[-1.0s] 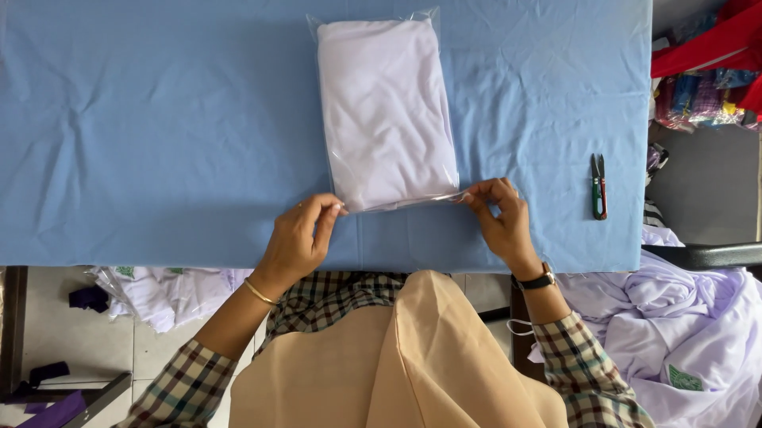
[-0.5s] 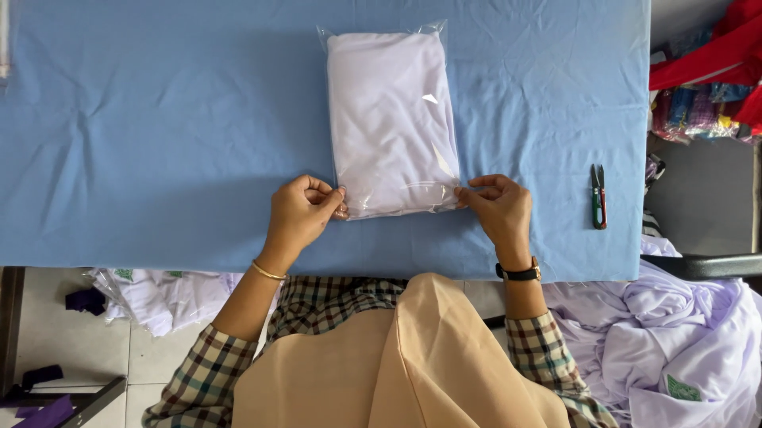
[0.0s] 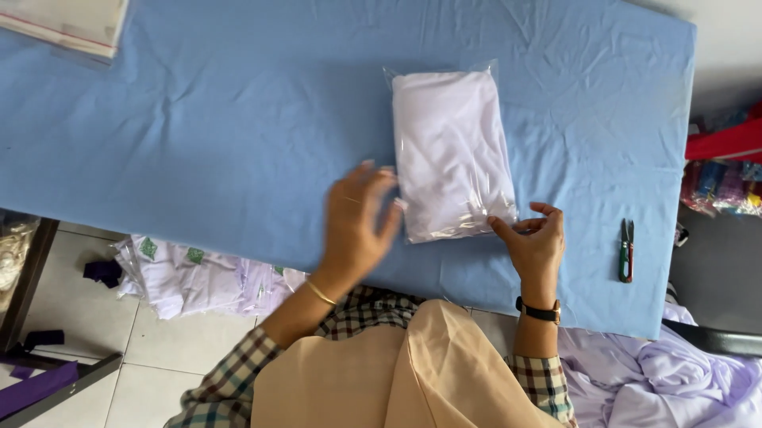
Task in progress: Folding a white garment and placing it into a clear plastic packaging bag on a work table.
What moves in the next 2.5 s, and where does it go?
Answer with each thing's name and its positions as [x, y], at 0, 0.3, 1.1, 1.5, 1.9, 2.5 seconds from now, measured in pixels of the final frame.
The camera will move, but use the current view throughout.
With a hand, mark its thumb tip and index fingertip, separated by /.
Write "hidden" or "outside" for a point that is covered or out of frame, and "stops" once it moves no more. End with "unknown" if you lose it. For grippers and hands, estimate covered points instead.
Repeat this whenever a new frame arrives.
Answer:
folded white garment in clear plastic bag: [452, 155] [451, 152] [213, 298] [150, 388] [171, 283] hidden
left hand: [397, 201]/[395, 180] [447, 245]/[461, 205] [163, 367]/[154, 315] [135, 394]/[101, 390] [149, 302]/[126, 313] outside
right hand: [497, 219]/[537, 209] [494, 219]/[531, 212] [419, 224]/[417, 217] [397, 223]/[398, 221] [396, 223]/[394, 222] [405, 171]/[409, 162]

